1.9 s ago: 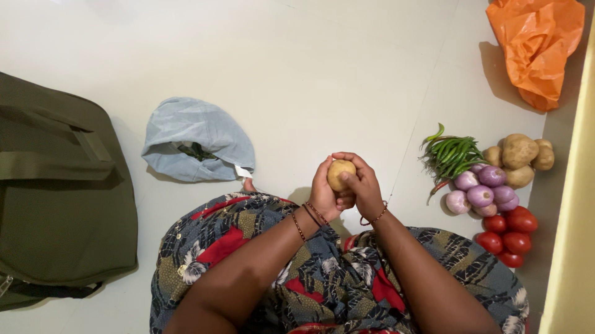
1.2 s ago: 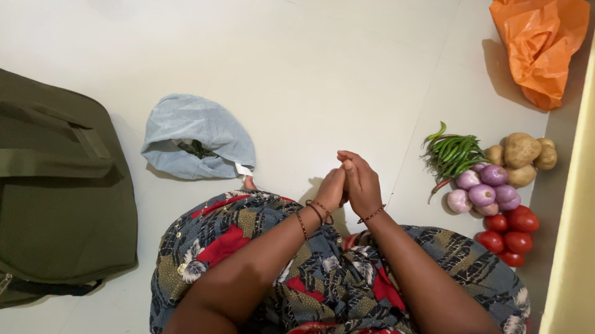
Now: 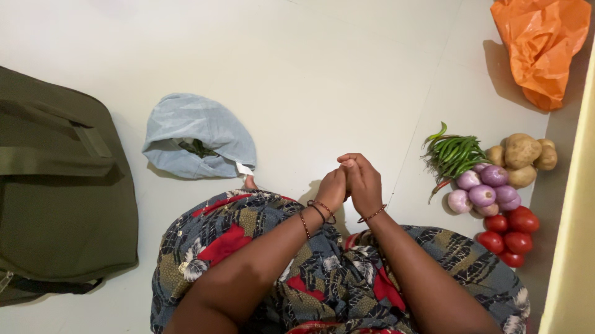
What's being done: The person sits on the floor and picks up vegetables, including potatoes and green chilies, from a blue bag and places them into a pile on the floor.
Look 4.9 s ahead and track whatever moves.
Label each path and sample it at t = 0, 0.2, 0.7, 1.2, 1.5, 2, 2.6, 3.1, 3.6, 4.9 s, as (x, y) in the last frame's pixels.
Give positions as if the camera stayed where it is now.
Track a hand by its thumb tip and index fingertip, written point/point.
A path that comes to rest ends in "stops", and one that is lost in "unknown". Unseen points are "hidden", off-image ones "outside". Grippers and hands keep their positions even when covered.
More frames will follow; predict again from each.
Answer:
small yellow-brown potato: hidden (352, 177) (351, 176) (349, 175) (354, 184) (331, 167) (342, 171) (344, 169) (347, 180) (337, 164)
left hand: (345, 162)/(349, 186) (343, 162)/(351, 186) (341, 161)/(344, 175) (356, 172)/(355, 180) (354, 165)/(358, 188) (319, 153)/(339, 160) (328, 156)/(347, 169) (337, 161)/(340, 172) (338, 159)/(349, 182) (321, 155)/(332, 168)
right hand: (351, 159)/(341, 160) (362, 154)/(345, 161) (348, 160)/(341, 163) (359, 160)/(350, 152) (368, 152)/(345, 161) (330, 174)/(330, 152) (344, 165)/(338, 157) (344, 160)/(345, 154) (353, 157)/(339, 163) (335, 167)/(341, 154)

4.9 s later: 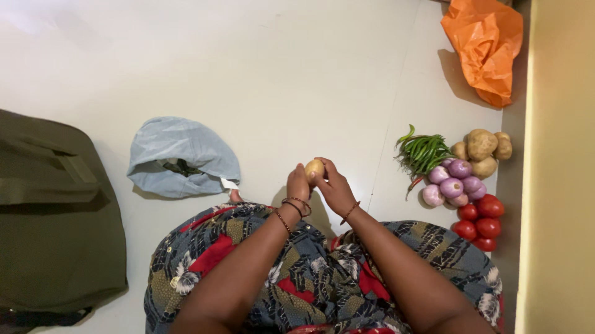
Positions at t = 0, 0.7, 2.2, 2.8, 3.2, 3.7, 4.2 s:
small yellow-brown potato: (314, 171) (464, 126) (506, 156) (502, 164) (500, 170) (496, 177) hidden
left hand: (299, 164)/(311, 175) (330, 179)/(328, 183) (335, 214)/(332, 206) (341, 214)/(333, 205) (335, 218)/(329, 208) stops
right hand: (313, 173)/(317, 160) (457, 138)/(463, 127) (502, 157)/(520, 158) (526, 151)/(553, 153) (512, 144)/(539, 141) (493, 181)/(510, 183) (485, 175)/(502, 183)

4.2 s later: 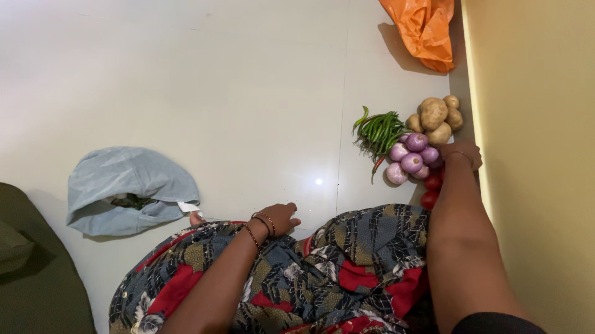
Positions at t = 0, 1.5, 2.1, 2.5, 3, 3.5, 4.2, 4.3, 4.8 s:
small yellow-brown potato: hidden (452, 121) (439, 127) stops
left hand: (297, 222)/(292, 210) (298, 222)/(292, 209) (287, 211)/(282, 201) (162, 197)/(160, 197) (137, 182)/(146, 167) (150, 178)/(147, 173) (142, 170)/(139, 174) (140, 178)/(136, 178) (156, 179)/(152, 176)
right hand: (437, 147)/(454, 151) (451, 132)/(474, 119) (390, 105)/(404, 84) (282, 206)/(282, 201) (269, 237)/(261, 225) (282, 247)/(263, 228) (279, 246)/(262, 228) (282, 249)/(262, 228) (285, 253)/(261, 228)

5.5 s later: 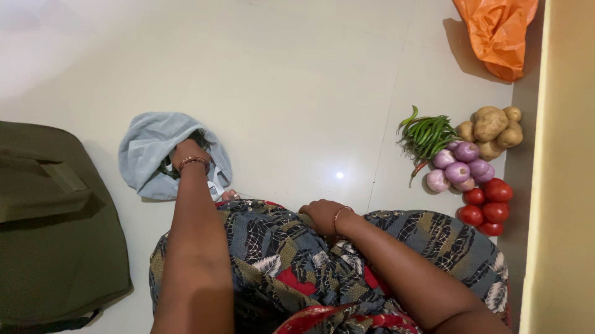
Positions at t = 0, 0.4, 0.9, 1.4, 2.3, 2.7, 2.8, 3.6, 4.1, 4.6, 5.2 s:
pair of green chilies: hidden hidden (230, 140) (323, 144) (328, 147) (332, 150) (331, 150) (336, 149) (338, 153) (339, 155) (338, 150)
left hand: (202, 153)/(193, 148) (202, 157)/(187, 155) (221, 157)/(221, 155) (310, 158)/(314, 157) (314, 157)/(318, 165) (320, 163)/(324, 168) (321, 164)/(325, 166) (320, 167)/(322, 173) (323, 171)/(318, 173) (325, 171)/(323, 177) (315, 162)/(319, 175)
right hand: (320, 236)/(301, 212) (329, 245)/(301, 212) (305, 200)/(302, 189) (323, 158)/(319, 155) (338, 149)/(337, 145) (336, 152)/(332, 148) (335, 153)/(331, 148) (323, 157)/(318, 156) (322, 157)/(322, 159) (346, 139)/(347, 148) (320, 157)/(319, 162)

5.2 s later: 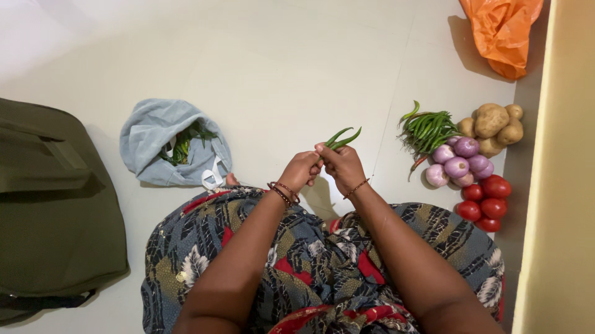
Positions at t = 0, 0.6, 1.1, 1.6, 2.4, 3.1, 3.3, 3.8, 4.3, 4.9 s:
right hand: (320, 147)/(319, 153) (355, 127)/(352, 138) (329, 143)/(329, 141) (330, 145)/(330, 145) (328, 138)/(327, 144) (332, 141)/(330, 135) (328, 145)/(327, 137) (343, 128)/(338, 140) (324, 149)/(325, 138) (334, 134)/(330, 138)

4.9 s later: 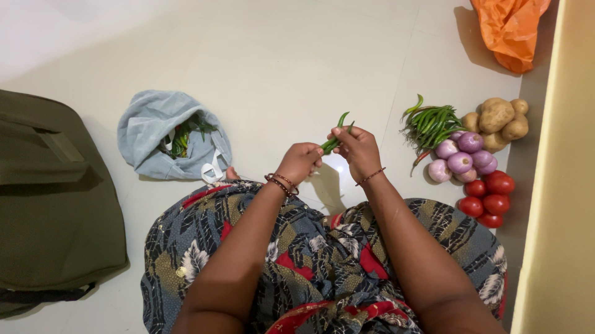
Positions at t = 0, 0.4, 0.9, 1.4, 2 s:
pair of green chilies: (337, 137) (318, 149) (323, 136) (314, 121) (338, 130)
left hand: (322, 151)/(327, 160) (313, 150)/(314, 144) (316, 143)/(313, 134) (301, 131)/(297, 123) (321, 143)/(323, 152)
right hand: (338, 130)/(334, 133) (318, 153)/(319, 152) (332, 135)/(334, 129) (332, 136)/(357, 115) (327, 138)/(321, 136)

